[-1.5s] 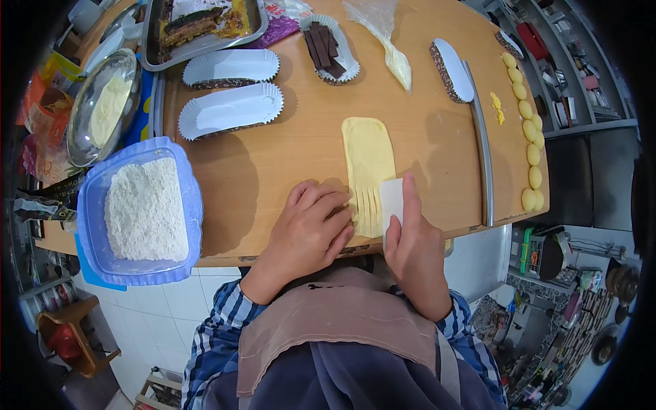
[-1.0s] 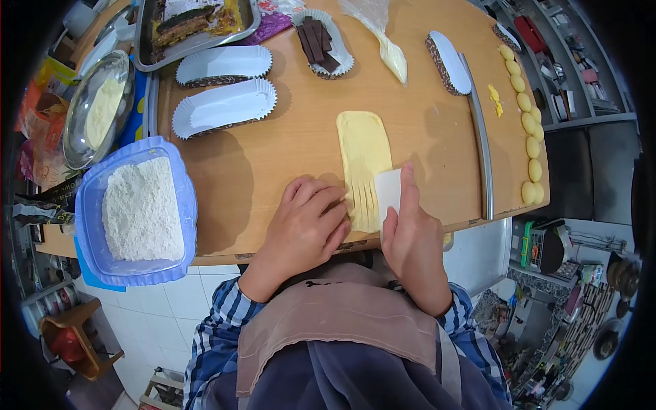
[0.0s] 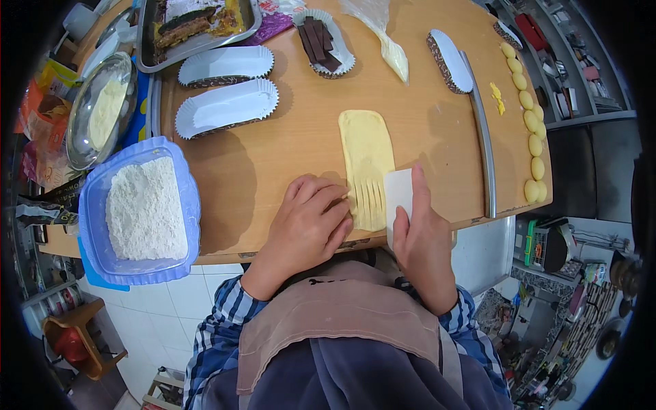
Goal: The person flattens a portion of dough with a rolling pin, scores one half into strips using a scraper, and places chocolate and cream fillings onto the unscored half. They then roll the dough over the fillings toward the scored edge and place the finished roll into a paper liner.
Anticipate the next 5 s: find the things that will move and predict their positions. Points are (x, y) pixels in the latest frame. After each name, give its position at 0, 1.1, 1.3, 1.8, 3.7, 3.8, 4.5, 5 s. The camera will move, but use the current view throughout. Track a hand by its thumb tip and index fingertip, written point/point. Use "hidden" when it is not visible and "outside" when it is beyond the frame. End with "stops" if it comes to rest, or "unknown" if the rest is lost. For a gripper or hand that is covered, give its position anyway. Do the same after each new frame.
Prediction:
white plastic dough scraper: (399, 201) (417, 207) (409, 204) (403, 203) (410, 203) (412, 204) (454, 171) (465, 172)
right hand: (402, 215)/(420, 167) (415, 218)/(438, 170) (410, 216)/(429, 167) (405, 217)/(420, 169) (408, 217)/(425, 170) (411, 216)/(428, 170) (448, 168)/(466, 149) (494, 163)/(506, 143)

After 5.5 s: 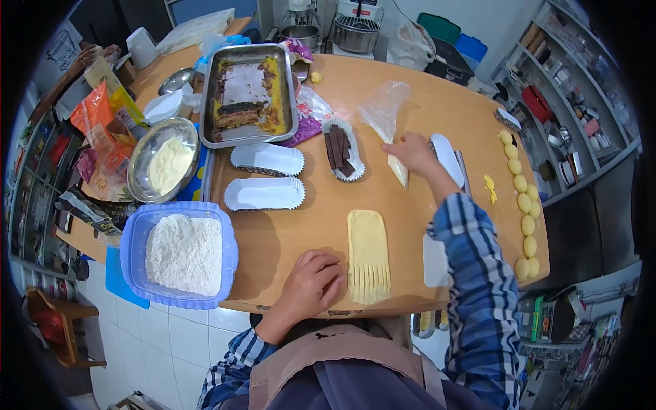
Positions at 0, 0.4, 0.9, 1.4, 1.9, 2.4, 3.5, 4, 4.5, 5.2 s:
piping bag of cream: (391, 147) (435, 142) (418, 191) (398, 197) (397, 200) (415, 198) (396, 199) (401, 199) (411, 149) (391, 135)
right hand: (389, 151)/(401, 147) (423, 135)/(420, 136) (408, 170)/(393, 196) (379, 171)/(373, 196) (373, 181)/(372, 189) (394, 178)/(394, 186) (373, 181)/(374, 179) (375, 187)/(375, 187) (400, 137)/(401, 144) (354, 151)/(352, 138)

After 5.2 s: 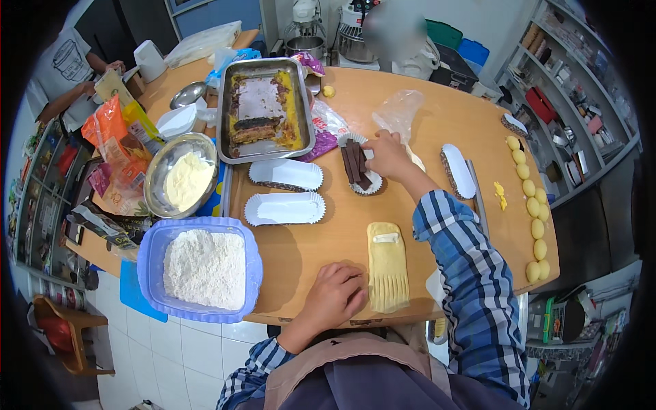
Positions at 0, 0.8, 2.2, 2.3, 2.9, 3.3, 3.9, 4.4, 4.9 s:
short chocolate stick: hidden (365, 159) (387, 229) (386, 231) (377, 242) stops
right hand: (367, 163)/(364, 150) (369, 161)/(371, 161) (396, 232)/(394, 227) (394, 234)/(392, 228) (386, 247)/(384, 243) (390, 232)/(390, 226) (347, 179)/(347, 168) (354, 177)/(349, 170) (367, 173)/(366, 166)

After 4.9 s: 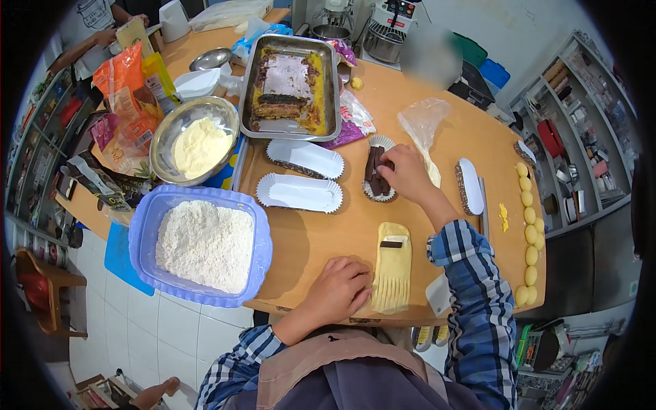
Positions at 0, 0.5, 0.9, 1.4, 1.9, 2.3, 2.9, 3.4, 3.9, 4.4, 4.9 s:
long chocolate stick: hidden hidden hidden hidden hidden hidden hidden (397, 166) (407, 242) (392, 243) (390, 245)
paper liner of chocolate sticks: (380, 168) (382, 170) (384, 171) (388, 170) (387, 169) (388, 169) (389, 166) (394, 170) stops
right hand: (384, 172)/(383, 164) (385, 182)/(380, 169) (381, 193)/(385, 176) (385, 183)/(389, 171) (383, 176)/(380, 165) (382, 171)/(386, 165) (387, 174)/(384, 163) (398, 170)/(396, 158) (415, 241)/(412, 230) (400, 249)/(400, 239) (402, 246)/(405, 238)

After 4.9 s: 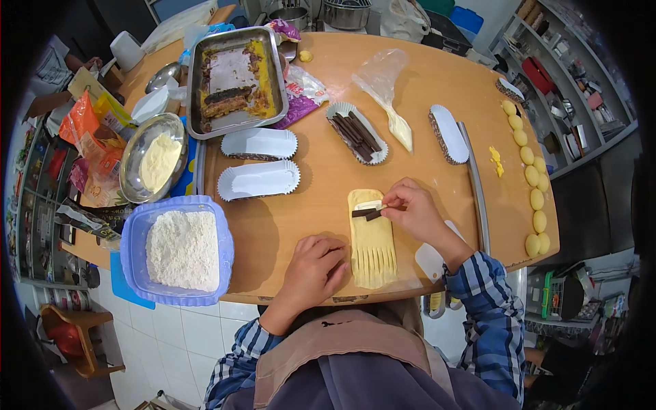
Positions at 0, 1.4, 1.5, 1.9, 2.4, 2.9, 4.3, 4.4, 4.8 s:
browned banana piece: (228, 95) (227, 100) (228, 102) (234, 100) (337, 145) (371, 203) stops
left hand: (344, 266)/(343, 254) (356, 271)/(356, 254) (355, 271)/(356, 254) (355, 268)/(355, 254) (340, 253)/(336, 238) (342, 206)/(341, 201) (341, 221)/(341, 190) (341, 227)/(340, 190) (353, 233)/(343, 196)
right hand: (384, 211)/(385, 203) (251, 101)/(252, 95) (252, 102)/(252, 97) (252, 98)/(256, 95) (361, 132)/(360, 132) (393, 194)/(387, 189) (421, 204)/(420, 194) (431, 209)/(431, 200) (430, 251)/(430, 237)

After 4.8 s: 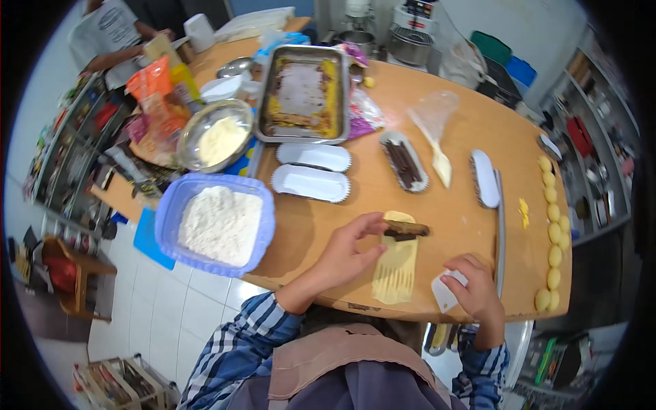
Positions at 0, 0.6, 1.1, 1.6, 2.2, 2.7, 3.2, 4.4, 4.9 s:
white tissue: hidden hidden hidden hidden (266, 84) (340, 269) (337, 273) (297, 220) (297, 220)
left hand: (383, 247)/(382, 213) (367, 287)/(371, 230) (216, 97)/(219, 85) (249, 91)/(252, 85) (251, 87)/(243, 82) (336, 277)/(339, 256) (333, 281)/(331, 264) (361, 222)/(360, 208) (388, 210)/(385, 206)
right hand: (447, 281)/(450, 268) (446, 281)/(450, 263) (455, 293)/(463, 281) (442, 301)/(449, 291) (427, 286)/(438, 276) (340, 275)/(338, 252) (337, 274)/(332, 267) (447, 217)/(447, 210) (411, 218)/(411, 216)

